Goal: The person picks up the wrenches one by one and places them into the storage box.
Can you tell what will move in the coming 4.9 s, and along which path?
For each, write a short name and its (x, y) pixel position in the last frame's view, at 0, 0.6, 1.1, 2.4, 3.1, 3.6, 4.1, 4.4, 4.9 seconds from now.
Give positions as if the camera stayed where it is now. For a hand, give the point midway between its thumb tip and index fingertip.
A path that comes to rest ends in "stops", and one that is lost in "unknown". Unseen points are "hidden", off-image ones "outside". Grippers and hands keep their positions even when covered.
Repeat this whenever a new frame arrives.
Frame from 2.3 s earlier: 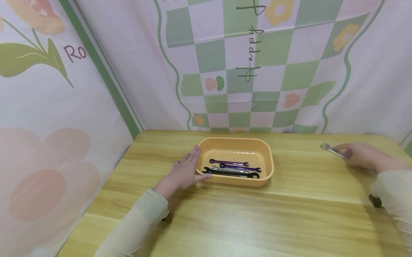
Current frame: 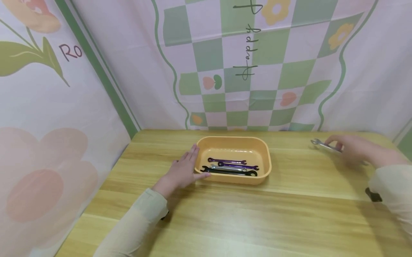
silver open-end wrench: (333, 148) (325, 145) (315, 143) (282, 140) (265, 140) (256, 142) (245, 142) (239, 144) (234, 149)
right hand: (345, 151) (336, 148) (325, 145) (289, 141) (273, 142) (264, 144) (253, 144) (247, 146) (243, 151)

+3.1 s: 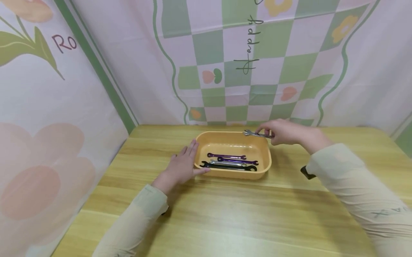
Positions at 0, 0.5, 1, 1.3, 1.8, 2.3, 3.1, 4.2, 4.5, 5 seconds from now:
silver open-end wrench: (265, 136) (256, 137) (246, 138) (240, 140) (234, 145) (234, 148) (234, 151) stops
right hand: (273, 138) (264, 140) (254, 140) (248, 142) (243, 147) (239, 150) (243, 152) stops

